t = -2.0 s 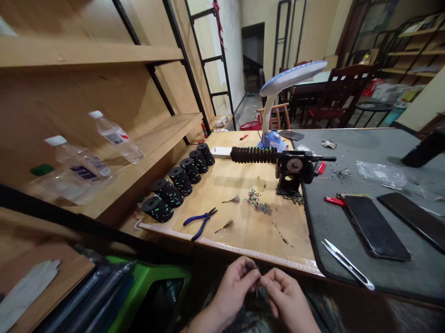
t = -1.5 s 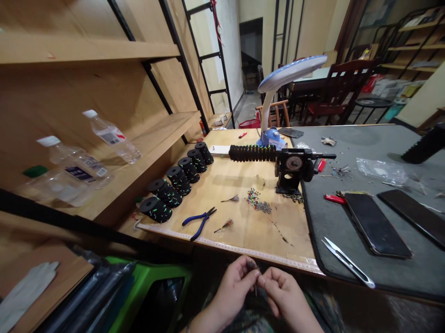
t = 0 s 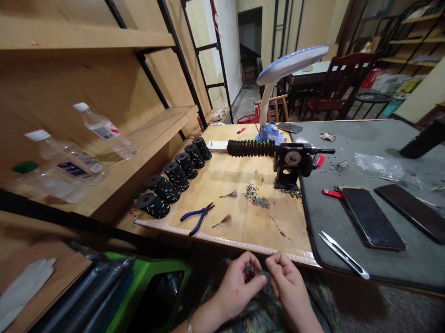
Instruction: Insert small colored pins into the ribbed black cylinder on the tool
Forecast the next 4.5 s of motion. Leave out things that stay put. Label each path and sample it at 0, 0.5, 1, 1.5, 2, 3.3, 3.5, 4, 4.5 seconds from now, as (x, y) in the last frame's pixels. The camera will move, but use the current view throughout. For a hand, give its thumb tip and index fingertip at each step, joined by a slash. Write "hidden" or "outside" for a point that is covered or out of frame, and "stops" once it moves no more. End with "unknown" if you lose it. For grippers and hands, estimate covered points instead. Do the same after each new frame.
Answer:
small dark tuft with white stem: (250, 270) (249, 269) (246, 254) (234, 246) (245, 263) (248, 266) stops
left hand: (266, 280)/(259, 273) (262, 274)/(259, 275) (254, 256)/(254, 262) (243, 238)/(240, 244) (263, 261)/(260, 264) (258, 260)/(250, 258) (260, 267)/(251, 259) (259, 266)/(251, 265) (263, 260)/(259, 269)
right hand: (268, 256)/(269, 269) (267, 258)/(269, 271) (260, 272)/(268, 284) (267, 270)/(273, 281) (266, 264)/(271, 277) (264, 256)/(265, 265) (267, 258)/(268, 267) (270, 262)/(270, 273) (266, 265)/(268, 275)

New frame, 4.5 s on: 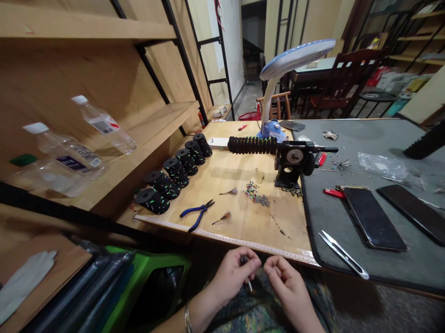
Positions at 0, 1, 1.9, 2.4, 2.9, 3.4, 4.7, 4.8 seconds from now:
left hand: (262, 258)/(258, 267) (264, 267)/(254, 266) (266, 267)/(256, 264) (262, 262)/(256, 266) (261, 261)/(256, 265) (262, 266)/(256, 268) (261, 273)/(260, 272) (261, 272)/(261, 274)

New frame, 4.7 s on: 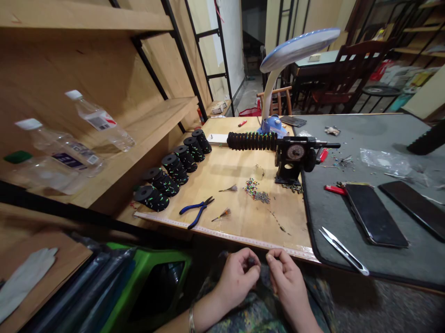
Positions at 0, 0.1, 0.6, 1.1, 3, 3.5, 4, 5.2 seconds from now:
small dark tuft with white stem: (249, 265) (248, 263) (244, 250) (231, 239) hidden (213, 195) stops
left hand: (261, 270)/(260, 269) (261, 268)/(261, 271) (252, 251)/(255, 253) (236, 230)/(241, 232) (216, 186)/(213, 184) (293, 194)/(302, 199) (300, 195)/(306, 199) (254, 233)/(256, 236)
right hand: (268, 253)/(267, 262) (265, 254)/(266, 263) (262, 268)/(268, 280) (271, 264)/(276, 274) unknown

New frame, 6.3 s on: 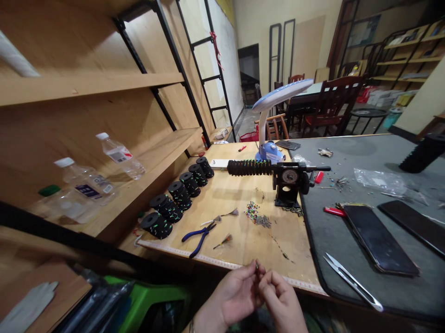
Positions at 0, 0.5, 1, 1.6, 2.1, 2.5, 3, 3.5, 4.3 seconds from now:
tiny metal pin: (258, 267) (258, 267) (258, 268) (258, 268) (258, 268) (259, 268) (261, 270) (249, 271) hidden
left hand: (257, 260)/(259, 265) (257, 260)/(260, 266) (258, 260)/(260, 265) (257, 260)/(259, 265) (257, 260)/(260, 266) (259, 262)/(260, 266) (261, 266)/(261, 269) (246, 251)/(244, 258) (211, 234)/(209, 245)
right hand: (258, 279)/(262, 292) (259, 279)/(263, 292) (259, 278)/(264, 292) (260, 277)/(264, 291) (259, 278)/(264, 292) (260, 277)/(263, 291) (262, 273)/(260, 282) (254, 272)/(253, 284) (266, 242)/(261, 244)

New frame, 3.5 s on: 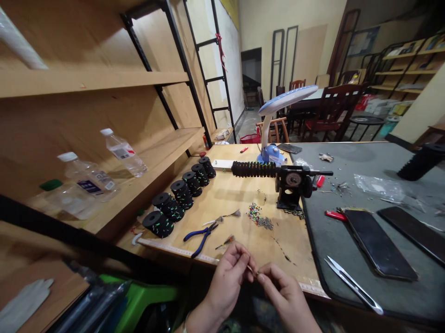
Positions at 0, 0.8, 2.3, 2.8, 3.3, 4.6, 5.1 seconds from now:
small dark tuft with white stem: (216, 221) (216, 221) (216, 221) (214, 223) (213, 224) (247, 292) (245, 293)
left hand: (251, 252)/(248, 259) (223, 233)/(219, 245) (239, 283)/(243, 296) (216, 221)/(223, 216) (219, 226)/(220, 228) (257, 290)/(250, 292) (255, 286)/(249, 291)
right hand: (258, 273)/(257, 285) (269, 243)/(264, 245) unknown

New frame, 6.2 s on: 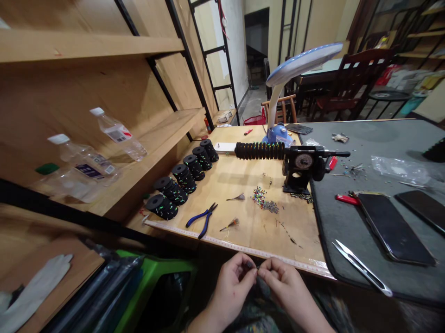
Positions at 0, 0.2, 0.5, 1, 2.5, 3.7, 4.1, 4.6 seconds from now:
small dark tuft with white stem: (249, 270) (250, 271) (252, 277) (253, 278) (236, 247) (248, 263) (246, 262) (247, 265)
left hand: (259, 269)/(255, 273) (260, 272)/(257, 275) (263, 275)/(258, 277) (263, 278)/(261, 276) (246, 243)/(244, 248) (255, 263)/(254, 269) (251, 263)/(251, 269) (251, 264)/(252, 270)
right hand: (255, 267)/(262, 276) (257, 266)/(260, 271) (264, 257)/(270, 270) (268, 256)/(271, 269) (274, 274)/(281, 282) (257, 272)/(258, 282) (259, 270)/(257, 276) (264, 278)/(265, 286)

